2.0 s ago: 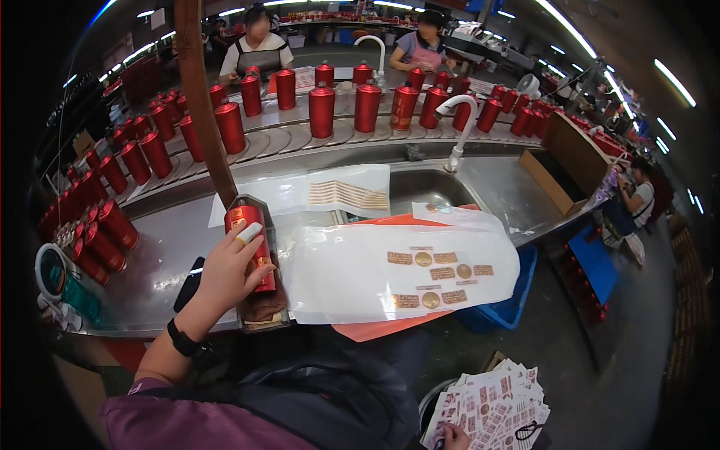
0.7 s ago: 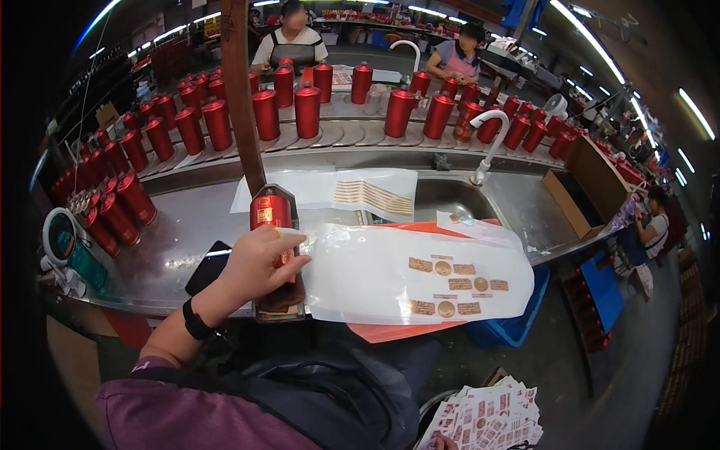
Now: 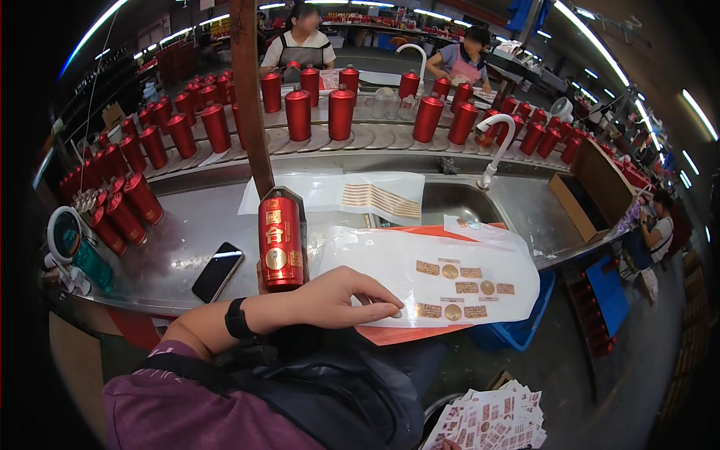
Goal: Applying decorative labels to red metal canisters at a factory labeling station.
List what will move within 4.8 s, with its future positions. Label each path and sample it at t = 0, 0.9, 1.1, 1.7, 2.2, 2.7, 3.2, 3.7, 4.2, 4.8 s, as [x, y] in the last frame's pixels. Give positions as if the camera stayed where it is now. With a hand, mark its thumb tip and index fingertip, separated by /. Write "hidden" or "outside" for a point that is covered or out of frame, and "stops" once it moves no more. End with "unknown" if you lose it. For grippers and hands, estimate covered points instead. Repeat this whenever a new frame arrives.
stack of decal sheets with gold medallions: [484, 424] [484, 424] [484, 424] [484, 424] [488, 446] outside outside outside [469, 449] outside
left hand: [388, 311]/[397, 304] [400, 317]/[412, 321] [411, 325]/[426, 330] [439, 359]/[451, 365] [503, 389]/[497, 397] [471, 409]/[468, 407] [462, 402]/[461, 382] [458, 402]/[462, 387] [462, 399]/[462, 376] [447, 394]/[459, 376]
right hand: [445, 444]/[445, 441] [439, 447]/[439, 445] [438, 447]/[438, 444] [438, 449]/[437, 447] outside outside outside outside outside outside

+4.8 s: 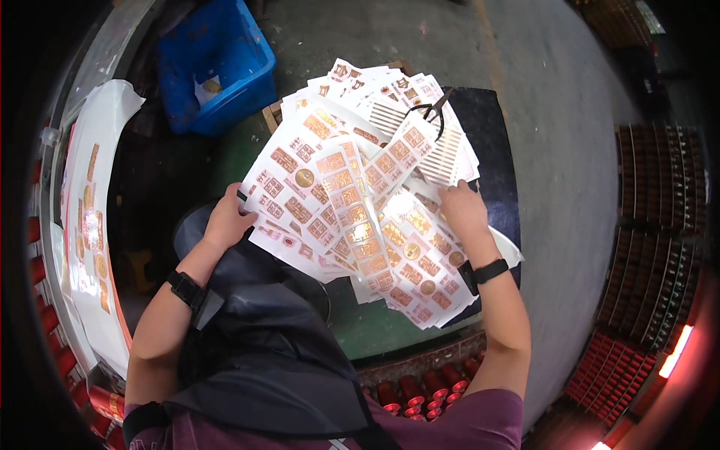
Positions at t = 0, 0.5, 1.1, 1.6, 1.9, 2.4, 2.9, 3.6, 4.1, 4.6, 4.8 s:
black scissors: [432, 115] [432, 115] [432, 115] [432, 115] [432, 115] [432, 115] [394, 84] [370, 203] stops
decal sheet with gold stripes: [430, 141] [429, 134] [420, 138] [421, 136] [409, 137] [419, 139] [391, 122] [391, 122] [401, 125] [405, 136] [401, 129]
small blue squeegee: [458, 193] [453, 186] [461, 171] [455, 171] [451, 191] [459, 158] hidden hidden [431, 148] [443, 161] [443, 155]
left hand: [254, 215]/[240, 188] [252, 205]/[246, 206] [261, 204]/[252, 208] [263, 205]/[253, 204] [261, 205]/[250, 203] [260, 205]/[249, 200] [241, 205]/[230, 189] [250, 229]/[243, 210] [230, 239]/[229, 221] [232, 238]/[232, 220] [236, 238]/[234, 221]
right hand: [446, 205]/[445, 199] [440, 165]/[445, 159] [445, 152]/[459, 156] [448, 153]/[456, 148] [439, 162]/[441, 147] [458, 127]/[469, 122] [412, 88]/[414, 87] [400, 194]/[403, 176] [414, 133]/[423, 105] [423, 134]/[425, 128] [414, 159]/[418, 154]

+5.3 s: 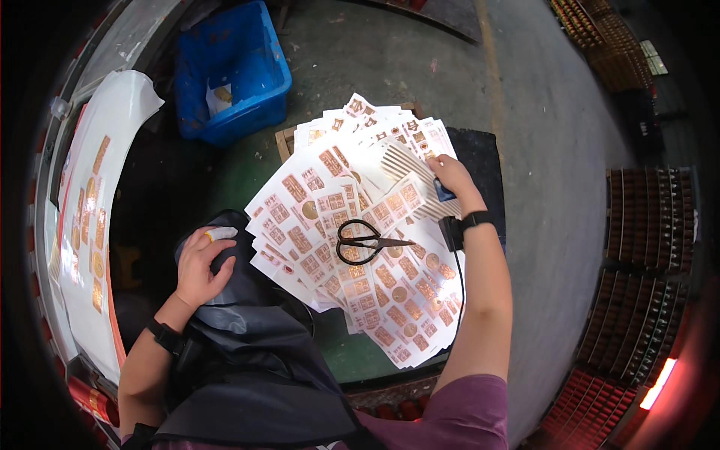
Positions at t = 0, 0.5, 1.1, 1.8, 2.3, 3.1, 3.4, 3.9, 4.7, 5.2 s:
narrow decal strip with square labels: hidden hidden hidden hidden hidden hidden hidden hidden [423, 110] [388, 208]
decal sheet with gold stripes: [414, 177] [401, 178] [405, 168] [404, 174] [402, 175] [403, 176] [392, 173] [398, 173] [414, 177] [414, 177]
small blue squeegee: [444, 190] [444, 211] [437, 188] [448, 219] [436, 178] [439, 177] hidden hidden hidden hidden
left hand: [229, 262]/[230, 246] [228, 262]/[229, 245] [232, 260]/[234, 245] [238, 260]/[240, 244] [236, 262]/[237, 245] [241, 259]/[242, 244] [238, 259]/[239, 246] [241, 256]/[241, 243] [315, 283]/[336, 251] [310, 282]/[330, 252]
right hand: [428, 161]/[431, 167] [418, 183]/[423, 187] [416, 169]/[419, 170] [405, 199]/[402, 195] [414, 168]/[414, 161] [407, 172]/[408, 171] [407, 166]/[409, 159] [399, 178]/[399, 172] [444, 116]/[446, 110] [395, 201]/[400, 199]

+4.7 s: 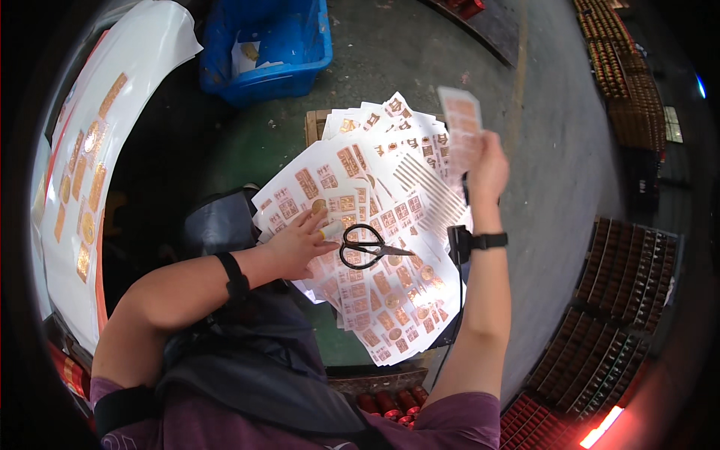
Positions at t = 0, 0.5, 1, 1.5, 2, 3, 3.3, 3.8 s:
decal sheet with large gold characters: hidden hidden hidden hidden [433, 159] [410, 156] [399, 144] [414, 162]
narrow decal strip with square labels: [462, 133] [395, 212] [387, 219] stops
decal sheet with gold stripes: [429, 190] [429, 190] [420, 186] [425, 197] [416, 190] [414, 216] [406, 213] [413, 214]
small blue squeegee: hidden hidden hidden hidden hidden [445, 184] [432, 179] [454, 206]
left hand: [310, 274]/[338, 246] [305, 273]/[331, 246] [303, 273]/[329, 245] [301, 273]/[328, 244] [331, 214]/[361, 161] [367, 196]/[394, 193] stops
right hand: [477, 141]/[480, 136] [403, 207]/[407, 205] [445, 176]/[458, 178] [447, 191]/[455, 188] [427, 245]/[425, 232] [420, 166]/[432, 146] [413, 162]/[428, 141] [436, 169]/[442, 166]

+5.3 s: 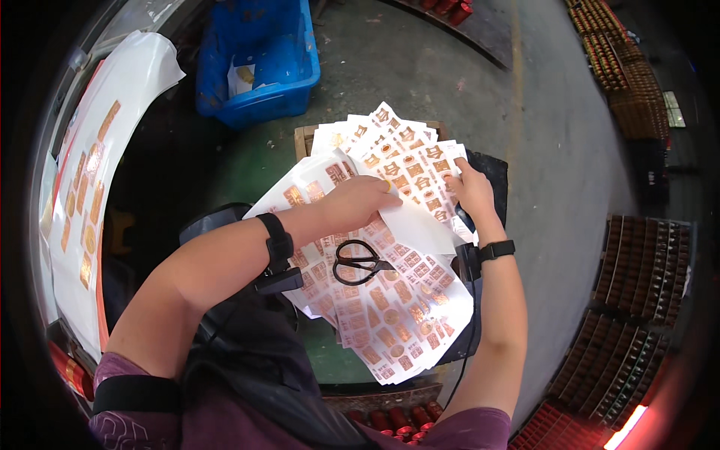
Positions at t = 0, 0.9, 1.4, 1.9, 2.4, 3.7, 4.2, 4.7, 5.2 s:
decal sheet with large gold characters: [414, 174] [466, 203] [393, 168] [451, 212] [601, 195] [429, 210] [351, 87] hidden hidden
decal sheet with gold stripes: [414, 225] [421, 236] [413, 245] [415, 255] [434, 235] hidden hidden hidden hidden
small blue squeegee: [465, 217] [522, 213] [437, 182] [501, 235] [590, 328] [471, 251] [419, 227] [215, 143] hidden
left hand: [371, 212]/[396, 205] [370, 221]/[397, 216] [370, 240]/[392, 232] [369, 243]/[393, 234] [375, 220]/[401, 211] [133, 355]/[129, 332] [99, 409]/[91, 392] [125, 440]/[114, 432] [143, 420]/[122, 420]
right hand: [448, 179]/[455, 167] [501, 175]/[502, 171] [411, 167]/[424, 144] [494, 228]/[485, 216] [633, 291]/[636, 286] [471, 225]/[478, 225] [333, 151]/[313, 32] unknown

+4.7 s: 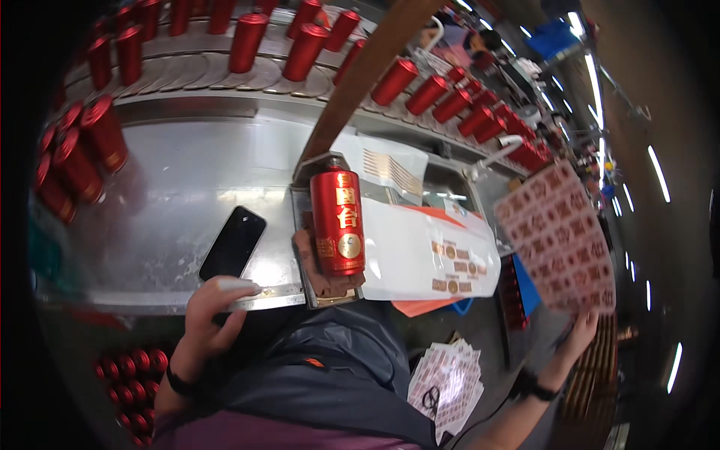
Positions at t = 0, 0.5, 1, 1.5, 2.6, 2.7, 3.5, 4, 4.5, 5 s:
decal sheet with large gold characters: [557, 238] [513, 192] [475, 186] [455, 197] stops
small blue squeegee: [509, 348] [541, 258] [514, 232] [493, 214] [450, 301] [442, 306] [427, 308] [443, 209] [424, 204] [417, 203]
left hand: [246, 315]/[254, 295] [223, 313]/[208, 273] [196, 298]/[180, 266] [195, 294]/[177, 266] [218, 291]/[206, 259] [218, 289]/[206, 257] [237, 293]/[225, 264] [232, 284]/[221, 251] [244, 291]/[229, 263] [240, 295]/[226, 269]
right hand: [587, 303]/[585, 297] [557, 228]/[562, 215] [518, 191]/[519, 185] [487, 191]/[492, 189] [417, 290]/[428, 309] [416, 301]/[427, 318] [426, 286]/[413, 300] [434, 190]/[432, 195] [415, 189]/[417, 190] [409, 191]/[411, 192]

